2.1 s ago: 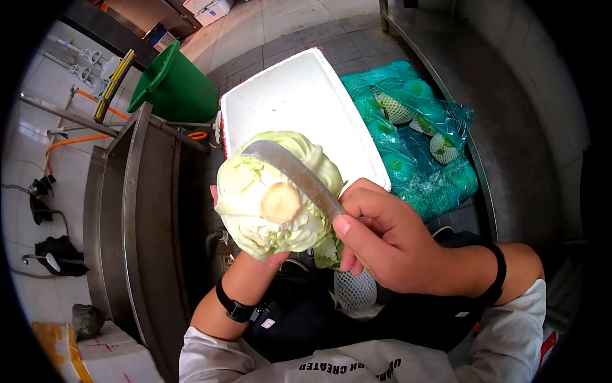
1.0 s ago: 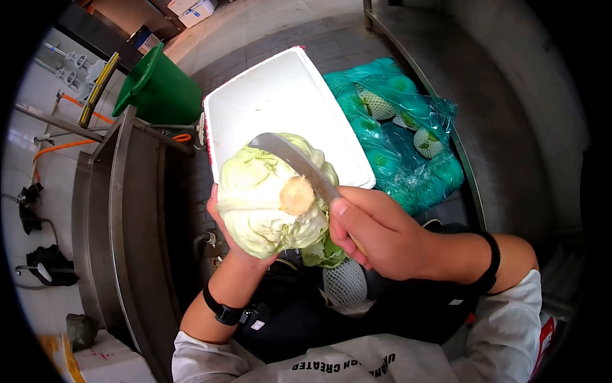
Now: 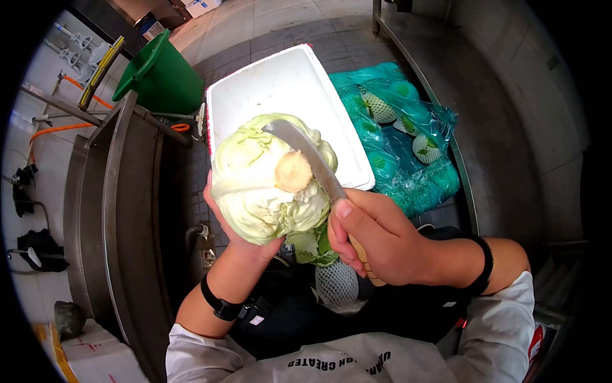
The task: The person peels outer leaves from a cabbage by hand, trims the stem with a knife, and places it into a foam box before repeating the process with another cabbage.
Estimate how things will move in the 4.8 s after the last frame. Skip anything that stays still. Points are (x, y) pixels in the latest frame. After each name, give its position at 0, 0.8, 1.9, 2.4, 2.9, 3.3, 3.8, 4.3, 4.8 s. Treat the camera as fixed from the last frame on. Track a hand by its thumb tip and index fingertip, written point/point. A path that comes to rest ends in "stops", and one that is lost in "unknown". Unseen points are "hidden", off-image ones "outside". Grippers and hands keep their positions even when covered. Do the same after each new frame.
pale green peeled cabbage: (273, 179) (269, 186) (281, 187) (267, 184) (251, 188) (277, 180) (275, 182) (262, 183) (270, 171)
curved knife with wooden handle: (334, 191) (331, 200) (337, 192) (333, 194) (327, 197) (332, 184) (325, 198) (327, 197) (343, 182)
left hand: (217, 169)/(255, 144) (203, 188)/(245, 149) (214, 183)/(260, 148) (196, 201)/(243, 146) (178, 246)/(223, 150) (200, 171)/(265, 137) (203, 188)/(251, 143) (190, 211)/(232, 148) (188, 199)/(238, 142)
right hand: (338, 202)/(344, 239) (333, 211)/(338, 251) (340, 210)/(351, 239) (329, 204)/(333, 245) (325, 212)/(325, 256) (337, 197)/(351, 236) (328, 222)/(344, 253) (327, 219)/(335, 247) (311, 219)/(339, 218)

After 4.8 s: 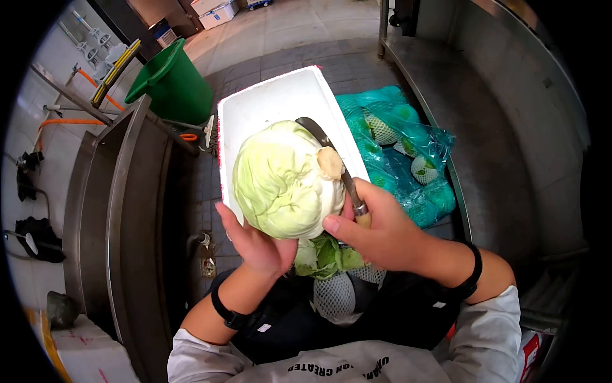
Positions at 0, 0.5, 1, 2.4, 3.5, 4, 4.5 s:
pale green peeled cabbage: (288, 179) (305, 194) (301, 191) (316, 212) (306, 191) (304, 190) (296, 184)
curved knife with wooden handle: (352, 190) (355, 185) (354, 185) (362, 205) (362, 186) (383, 160) (378, 161)
left hand: (213, 198)/(259, 152) (244, 171)/(311, 165) (240, 179)/(296, 161) (279, 169)/(333, 180) (252, 167)/(306, 160) (242, 170)/(293, 156) unknown
right hand: (325, 219)/(347, 220) (340, 223)/(365, 208) (342, 204)/(349, 200) (351, 248)/(375, 221) (353, 212)/(365, 210) (348, 189)/(363, 173) (348, 191)/(353, 164)

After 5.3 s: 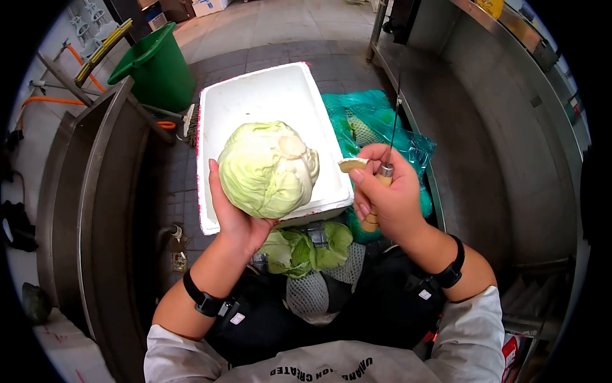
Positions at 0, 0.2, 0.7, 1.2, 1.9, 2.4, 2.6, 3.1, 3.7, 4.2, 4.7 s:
pale green peeled cabbage: (268, 169) (253, 164) (206, 162) (238, 167) (247, 162) (258, 176) hidden hidden hidden (272, 179) (272, 179)
curved knife with wooden handle: (390, 156) (364, 165) (330, 197) (351, 180) (350, 149) (314, 201) (315, 199) (311, 203) (314, 199) (322, 193) (327, 183)
slice of cabbage stem: (352, 165) (332, 184) (306, 224) hidden hidden hidden hidden hidden hidden hidden hidden
left hand: (212, 156)/(267, 143) (191, 157)/(238, 129) (164, 161)/(201, 123) (174, 171)/(227, 131) (193, 160)/(256, 133) (190, 169)/(243, 139) unknown
right hand: (351, 170)/(356, 159) (334, 189)/(337, 181) (311, 226)/(312, 216) (351, 176)/(334, 181) (350, 175)/(354, 131) (322, 225)/(326, 204) (321, 225)/(326, 203) (318, 228)/(324, 205) (322, 222)/(330, 208) (322, 216)/(328, 209) (325, 205)/(324, 201)

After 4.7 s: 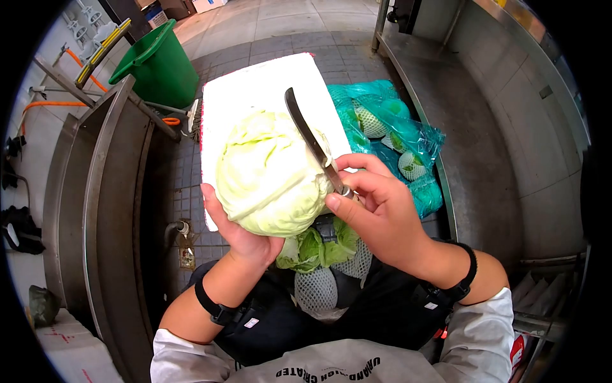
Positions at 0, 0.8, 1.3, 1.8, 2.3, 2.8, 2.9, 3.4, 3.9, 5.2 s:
pale green peeled cabbage: (273, 174) (261, 164) (250, 120) (289, 183) (293, 191) stops
curved knife with wooden handle: (333, 177) (382, 136) (417, 119) (408, 117) (417, 109) (394, 124) (379, 128) (303, 169) (252, 175) (255, 156)
left hand: (196, 181)/(250, 138) (192, 166)/(247, 131) (233, 92)/(242, 105) (307, 178)/(290, 159) (304, 197)/(304, 172) (306, 174)/(307, 159) (312, 157)/(310, 151) (328, 169)/(349, 172) (267, 175)/(283, 188) (253, 160)/(270, 164)
right hand: (332, 200)/(331, 196) (384, 139)/(358, 152) (418, 114)/(399, 129) (407, 114)/(391, 128) (418, 103)/(402, 114) (397, 118)/(384, 124) (386, 125)/(378, 129) (334, 193)/(326, 167) (384, 130)/(386, 134) (399, 192)/(402, 189)

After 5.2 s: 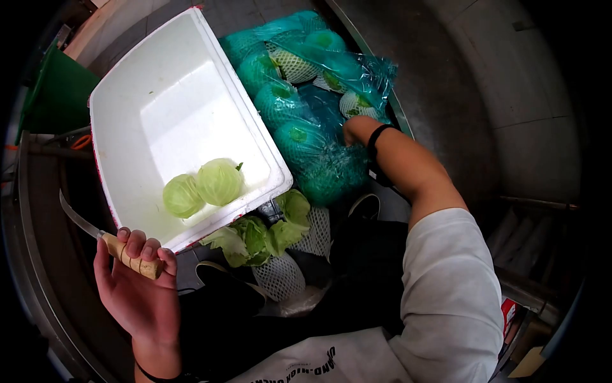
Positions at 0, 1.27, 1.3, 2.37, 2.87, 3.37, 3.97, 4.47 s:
curved knife with wooden handle: (101, 236) (88, 282) (88, 280) (107, 259) (101, 261) (102, 240) (98, 234) (96, 237)
left hand: (104, 240)/(122, 235) (91, 306)/(129, 352) (91, 301)/(127, 350) (97, 252)/(127, 299) (96, 251)/(122, 299) (105, 221)/(129, 264) (101, 217)/(132, 258) (96, 218)/(130, 260)
right hand: (348, 145)/(351, 140) (354, 105)/(359, 92) (355, 104)/(360, 91) (344, 104)/(348, 103) (342, 105)/(350, 105) (341, 102)/(342, 105) (333, 98)/(338, 100) (336, 99)/(342, 101)

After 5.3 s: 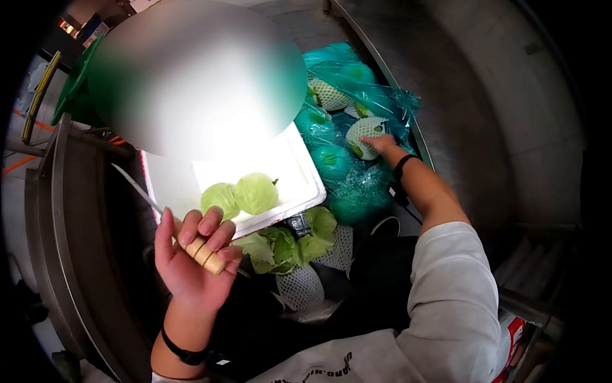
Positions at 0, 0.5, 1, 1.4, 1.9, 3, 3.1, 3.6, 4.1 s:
curved knife with wooden handle: (167, 216) (173, 207) (171, 208) (164, 211) (169, 209) (176, 192) (184, 193) hidden hidden
green cabbage in white foam net: (366, 137) (366, 137) (360, 135) (363, 136) (362, 136) (329, 101) (298, 104) (146, 181) (164, 173)
left hand: (166, 207)/(183, 244) (172, 202)/(193, 236) (169, 201)/(192, 234) (169, 201)/(190, 235) (178, 200)/(195, 234) (199, 194)/(216, 179) (194, 186)/(222, 173) (107, 207)/(167, 155) (110, 217)/(166, 162)
right hand: (359, 137)/(383, 134) (355, 128)/(385, 141) (360, 128)/(372, 133) (364, 136)/(382, 133) (369, 136)/(374, 134) (355, 89)/(351, 73) (333, 91)/(323, 70) (125, 148)/(137, 99) (233, 116)/(222, 132)

